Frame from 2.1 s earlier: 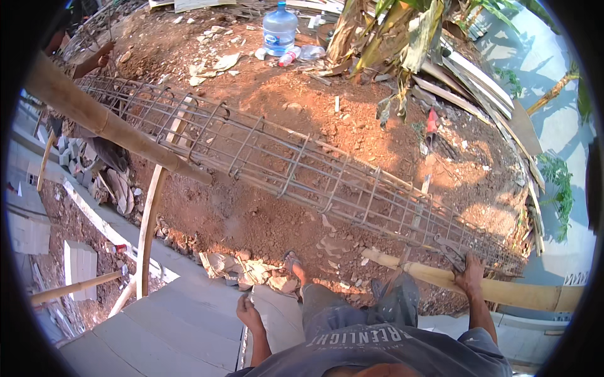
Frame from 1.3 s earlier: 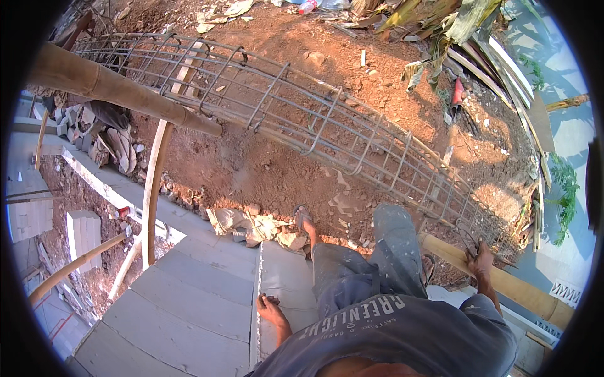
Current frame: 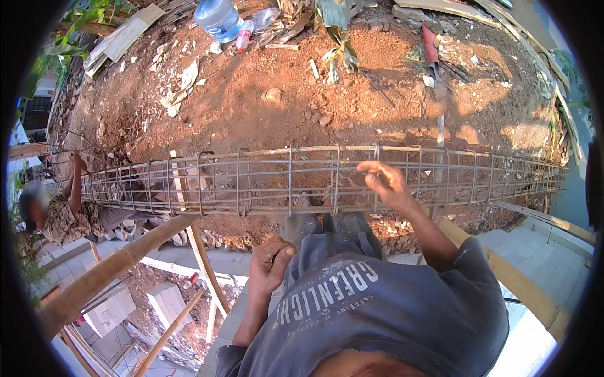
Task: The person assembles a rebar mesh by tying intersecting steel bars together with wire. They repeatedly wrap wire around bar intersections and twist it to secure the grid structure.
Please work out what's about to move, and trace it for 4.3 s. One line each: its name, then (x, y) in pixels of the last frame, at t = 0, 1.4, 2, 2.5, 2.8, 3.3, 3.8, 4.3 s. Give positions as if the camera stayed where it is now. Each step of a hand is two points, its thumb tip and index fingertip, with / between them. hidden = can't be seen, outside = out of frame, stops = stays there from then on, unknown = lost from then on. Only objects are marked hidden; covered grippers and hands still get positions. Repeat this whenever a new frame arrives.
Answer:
thin tie wire: (291, 243) (319, 244) hidden hidden hidden hidden hidden (327, 217)
left hand: (293, 249)/(292, 252) (262, 145)/(244, 139) (295, 146)/(290, 140) (291, 150)/(288, 154) (292, 150)/(290, 152) (290, 151)/(287, 152) (287, 146)/(282, 149) (325, 196)/(325, 192)
right hand: (367, 175)/(362, 162) (326, 257)/(328, 248) (330, 98)/(332, 99) (223, 94)/(219, 93) (309, 102)/(303, 100) (382, 85)/(389, 79) (405, 74)/(409, 68) (337, 230)/(331, 221)

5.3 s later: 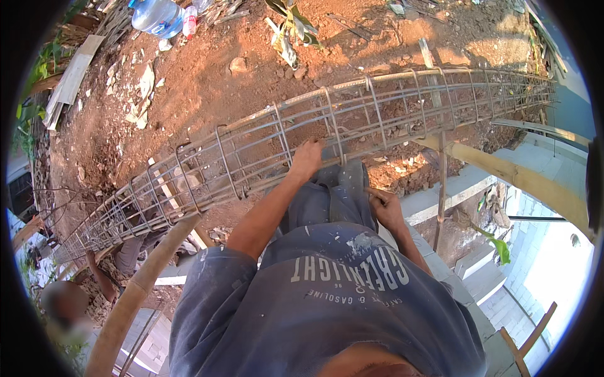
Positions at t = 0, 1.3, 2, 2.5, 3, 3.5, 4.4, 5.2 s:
thin tie wire: (344, 170) (332, 147) (341, 145) (338, 145) (336, 147) (317, 151) (326, 159) (293, 157)
left hand: (320, 153)/(323, 145) (324, 144)/(317, 144) (342, 136)/(329, 143) (337, 137)/(329, 144) (332, 148)/(328, 142) (291, 158)/(283, 156) (292, 159)/(285, 160) (289, 158)/(283, 156)
right hand: (374, 199)/(367, 190) (354, 152)/(349, 144) (343, 146)/(338, 145) (343, 145)/(338, 144) (342, 147)/(340, 145) (347, 146)/(344, 143) (372, 162)/(368, 151) (301, 165)/(295, 161)

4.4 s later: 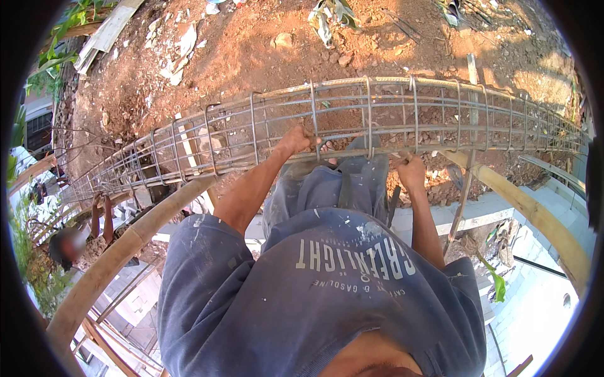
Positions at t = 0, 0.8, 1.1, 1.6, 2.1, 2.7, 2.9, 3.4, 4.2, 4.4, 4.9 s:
thin tie wire: (354, 148) (320, 140) (319, 142) (318, 141) (316, 139) (315, 131) (315, 130) (319, 129) (320, 132) (322, 131) (323, 143)
left hand: (319, 142)/(312, 142) (317, 140)/(311, 137) (319, 141)/(312, 139) (319, 140)/(313, 139) (318, 135)/(312, 137) (320, 139)/(316, 125) (323, 140)/(315, 118) (326, 142)/(321, 139) (329, 138)/(320, 139) (330, 140)/(324, 139) (324, 145)/(320, 142)
right hand: (399, 161)/(397, 149) (327, 150)/(322, 144) (327, 145)/(327, 148) (323, 146)/(325, 148) (321, 141)/(323, 143) (318, 133)/(328, 136) (321, 132)/(330, 131) (323, 131)/(329, 132) (322, 133)/(321, 134) (321, 126)/(320, 124) (321, 139)/(321, 143)

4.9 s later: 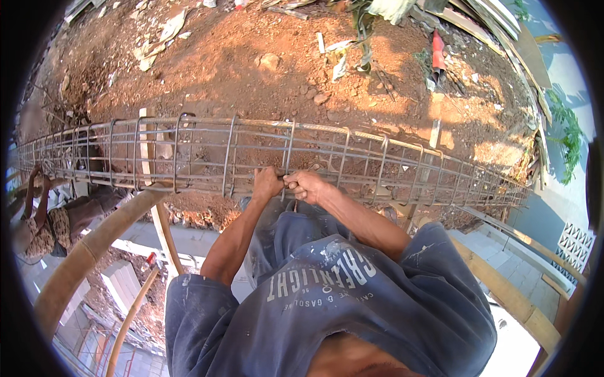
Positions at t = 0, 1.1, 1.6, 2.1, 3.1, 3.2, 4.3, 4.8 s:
steel tying pincers: hidden hidden (361, 154) (331, 173) (350, 174) (350, 173) (318, 159) (314, 154)
thin tie wire: (284, 181) (280, 188) (287, 184) (301, 174) (307, 178) (307, 178) (296, 181) (293, 182)
left hand: (283, 182)/(278, 178) (284, 195)/(281, 188) (290, 186)/(286, 181) (301, 182)/(295, 176) (300, 183)/(299, 181) (299, 183)/(299, 180) (296, 188)/(292, 179) (295, 187)/(290, 179)
right hand: (285, 178)/(285, 182) (389, 95)/(394, 97) (383, 166)/(364, 146) (342, 183)/(321, 159) (343, 178)/(347, 177) (345, 178)/(348, 176) (338, 160)/(329, 147) (320, 125)/(318, 128)

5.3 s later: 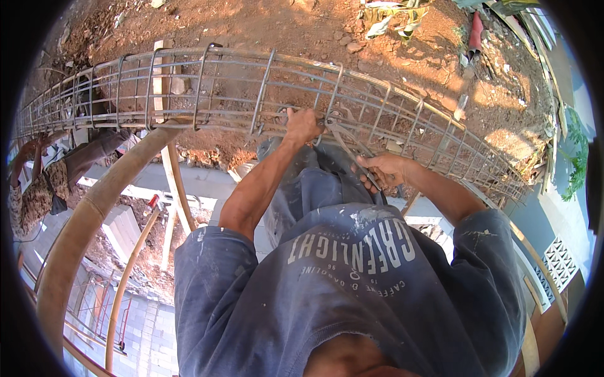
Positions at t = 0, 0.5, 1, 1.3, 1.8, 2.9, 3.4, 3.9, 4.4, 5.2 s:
steel tying pincers: (351, 151) (347, 105) (359, 129) (376, 154) (381, 126) (388, 128) (374, 154) (364, 158) (391, 135) (395, 138)
thin tie wire: (323, 123) (320, 126) (323, 121) hidden hidden hidden hidden (357, 140) (339, 134) (326, 116)
left hand: (321, 131)/(317, 123) (325, 131)/(322, 121) (323, 133)/(322, 114) (363, 152)/(371, 124) (369, 131)/(368, 115) (375, 124)/(378, 110) (362, 147)/(369, 132) (345, 141)/(356, 138) (338, 133)/(338, 128) (310, 88)/(304, 73)
right hand: (357, 166)/(358, 174) (378, 92)/(374, 85) (376, 143)/(384, 147) (368, 154)/(373, 164) (382, 131)/(380, 98) (396, 127)/(393, 114) (371, 167)/(378, 167) (370, 182)/(369, 172) (384, 145)/(390, 128) (356, 154)/(354, 152)

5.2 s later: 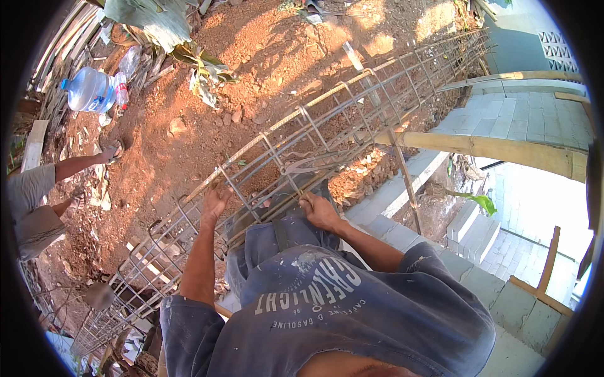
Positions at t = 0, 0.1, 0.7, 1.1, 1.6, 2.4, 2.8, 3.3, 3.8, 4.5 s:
steel tying pincers: (311, 163) (311, 163) (311, 163) (311, 163) (311, 163) (311, 163) (311, 163) hidden hidden (301, 149)
thin tie wire: (260, 196) (260, 194) (247, 189) (237, 186) (234, 186) (244, 179) (243, 175) (245, 180) (242, 179) (248, 180)
left hand: (232, 188)/(222, 179) (232, 187)/(224, 180) (231, 182)/(226, 181) (228, 183)/(226, 187) (225, 181)/(222, 184) (235, 193)/(240, 182) (236, 184)/(235, 182) (238, 187)/(236, 180) (247, 183)/(244, 178) (243, 187)/(241, 179)
right hand: (303, 202)/(302, 199) (305, 199)/(305, 197) (264, 197)/(262, 195) (246, 186)/(247, 191) (244, 188)/(243, 191) (247, 182)/(246, 182) (249, 181)/(250, 183) (256, 180)/(254, 179) (242, 179)/(245, 174) (292, 159)/(297, 144)

